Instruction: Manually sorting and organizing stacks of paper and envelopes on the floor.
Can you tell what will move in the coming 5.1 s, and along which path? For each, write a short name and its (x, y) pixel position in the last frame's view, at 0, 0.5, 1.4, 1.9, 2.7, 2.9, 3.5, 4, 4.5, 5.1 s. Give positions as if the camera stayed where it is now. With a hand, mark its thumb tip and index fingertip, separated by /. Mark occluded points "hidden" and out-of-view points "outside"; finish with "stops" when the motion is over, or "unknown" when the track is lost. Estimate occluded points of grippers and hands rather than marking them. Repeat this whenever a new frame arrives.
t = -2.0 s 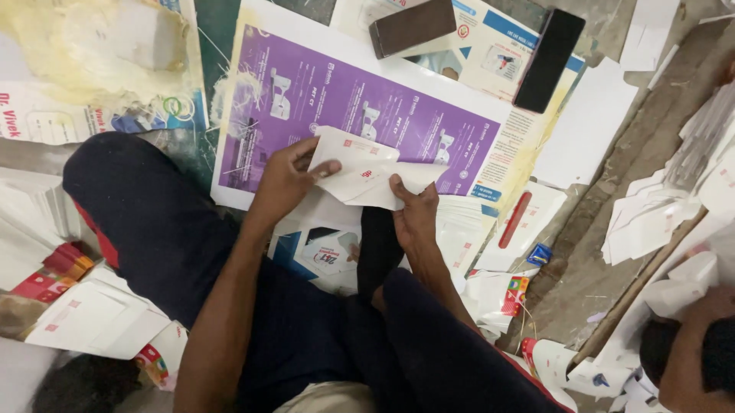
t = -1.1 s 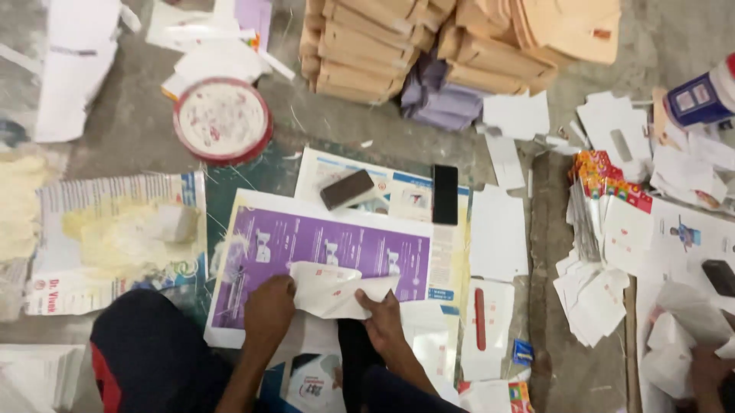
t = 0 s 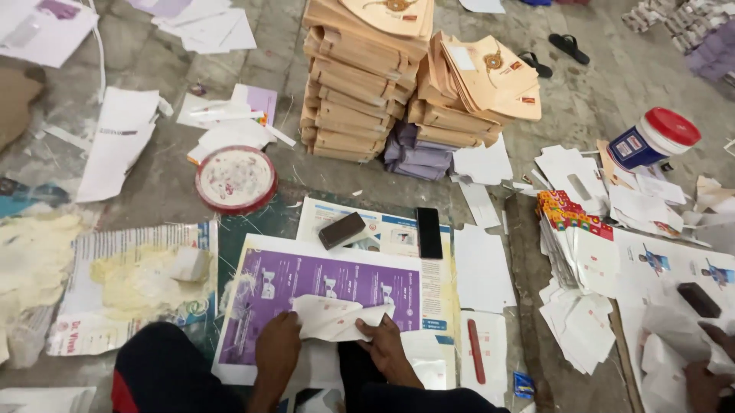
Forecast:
stack of white envelope blanks with red print: (336, 320) (336, 314) (339, 306) (340, 311) (334, 303) (335, 309) (332, 309) (330, 303) (339, 310) (343, 311)
left hand: (309, 322)/(302, 321) (311, 314)/(305, 313) (325, 314)/(314, 303) (323, 319)/(311, 304) (328, 316)/(310, 291) (319, 314)/(309, 300) (323, 321)/(308, 303) (324, 320)/(311, 311) (327, 317)/(319, 308) (342, 311)/(333, 313)

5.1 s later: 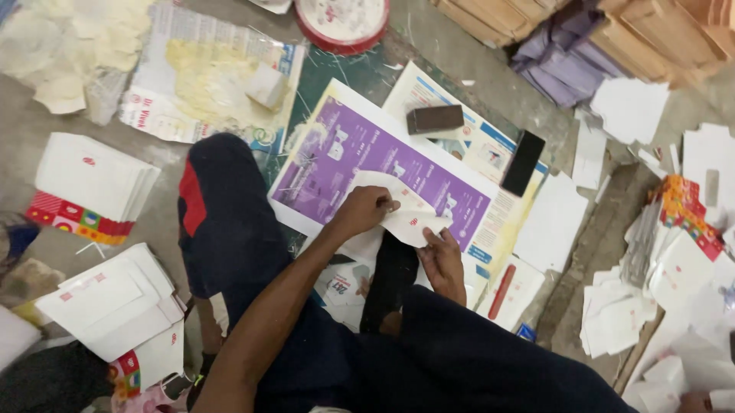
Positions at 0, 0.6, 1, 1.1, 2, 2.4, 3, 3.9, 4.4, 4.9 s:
stack of white envelope blanks with red print: (401, 211) (400, 218) (392, 213) (392, 218) (385, 207) (382, 197) (379, 200) (382, 198) (376, 202) (386, 211)
left hand: (401, 212)/(389, 207) (393, 221)/(389, 206) (393, 230)/(378, 208) (381, 222)/(377, 206) (386, 219)/(379, 197) (386, 216)/(382, 201) (384, 212)/(382, 202) (402, 229)/(390, 194) (381, 214)/(383, 197) (400, 213)/(394, 189)

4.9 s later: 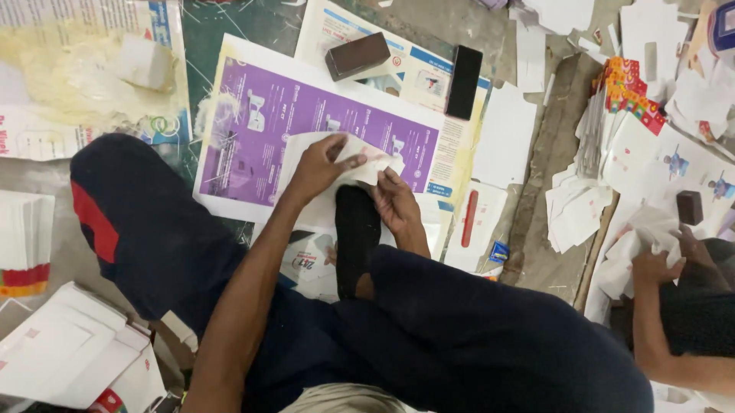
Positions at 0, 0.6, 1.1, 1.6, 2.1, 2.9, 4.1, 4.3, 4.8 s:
stack of white envelope blanks with red print: (427, 224) (427, 224) (427, 224) (427, 224) (427, 224) (427, 224) (430, 215) (430, 204) (379, 193)
left hand: (358, 158)/(346, 133) (352, 164)/(341, 148) (354, 169)/(342, 147) (371, 170)/(355, 144) (353, 163)/(346, 145) (336, 172)/(352, 136) (397, 215)/(382, 214) (378, 222)/(387, 211) (370, 200)/(361, 197)
right hand: (382, 174)/(380, 164) (385, 167)/(376, 157) (384, 170)/(377, 159) (379, 173)/(378, 163) (388, 167)/(382, 155) (381, 144)/(379, 148) (464, 232)/(466, 218) (428, 219)/(430, 208) (411, 204)/(413, 190)

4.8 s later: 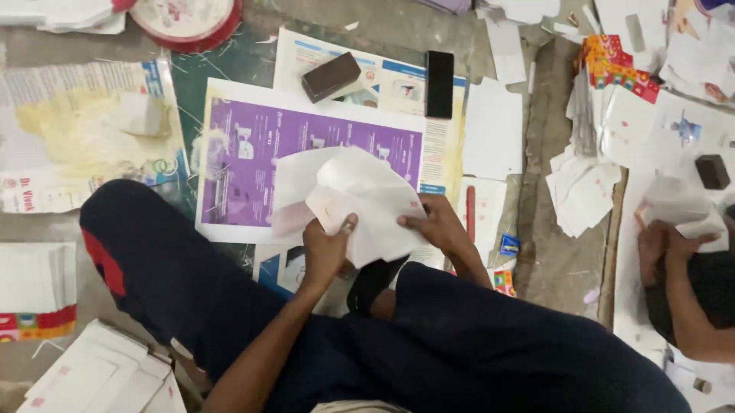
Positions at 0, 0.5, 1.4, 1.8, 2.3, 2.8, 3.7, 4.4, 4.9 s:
stack of white envelope blanks with red print: (365, 206) (343, 196) (350, 190) (346, 185) (350, 190) (349, 186) (352, 187) (355, 180) (353, 181)
left hand: (356, 215)/(349, 213) (333, 224)/(316, 239) (339, 187)/(329, 173) (335, 155)/(327, 160) (379, 217)/(370, 204) (356, 187)/(366, 185) (327, 179)/(322, 176) (333, 179)/(326, 171) (330, 185)/(323, 178)
right hand: (399, 212)/(400, 199) (390, 199)/(381, 172) (390, 220)/(378, 199) (481, 185)/(464, 179) (401, 176)/(391, 181) (388, 186)/(401, 177) (386, 190)/(399, 182) stops

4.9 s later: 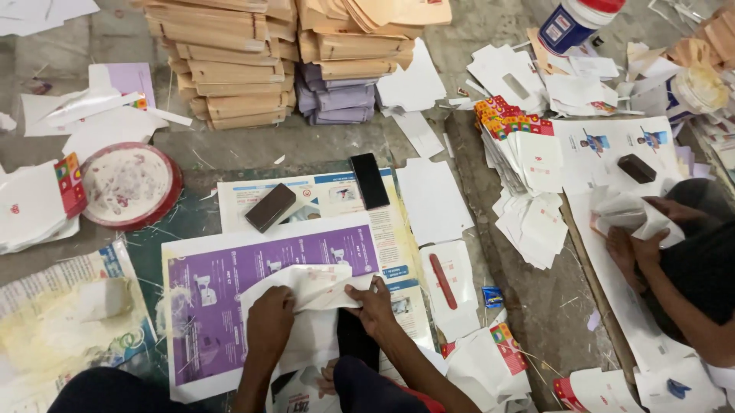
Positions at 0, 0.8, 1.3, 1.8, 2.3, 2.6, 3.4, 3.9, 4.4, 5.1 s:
stack of white envelope blanks with red print: (318, 290) (317, 290) (317, 286) (315, 288) (312, 285) (318, 286) (317, 286) (316, 286) (316, 284) (301, 288)
left hand: (297, 302)/(289, 296) (300, 294)/(293, 291) (298, 294)/(291, 286) (302, 298)/(295, 287) (307, 293)/(296, 285) (311, 290)/(300, 283) (323, 297)/(308, 285) (313, 296)/(303, 284) (314, 294)/(307, 280) (326, 297)/(327, 287)

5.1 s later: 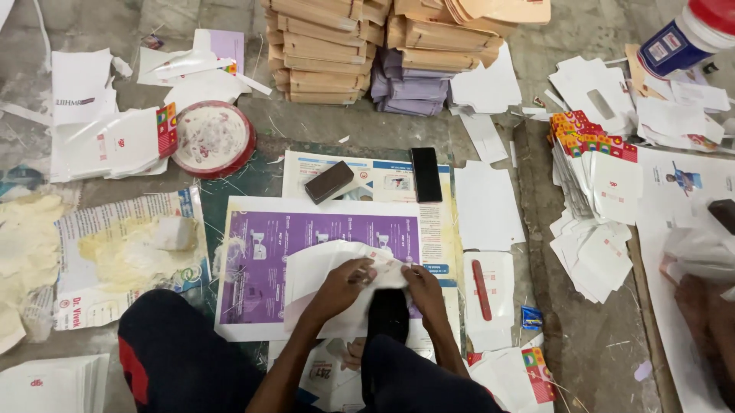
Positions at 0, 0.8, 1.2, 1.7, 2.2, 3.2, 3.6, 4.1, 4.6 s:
left hand: (373, 280)/(375, 271) (356, 279)/(351, 264) (371, 282)/(359, 259) (374, 279)/(361, 256) (378, 282)/(365, 259) (380, 281)/(368, 260) (366, 274)/(360, 263) (366, 277)/(361, 269) (363, 276)/(364, 263)
right hand: (403, 268)/(401, 276) (405, 284)/(405, 272) stops

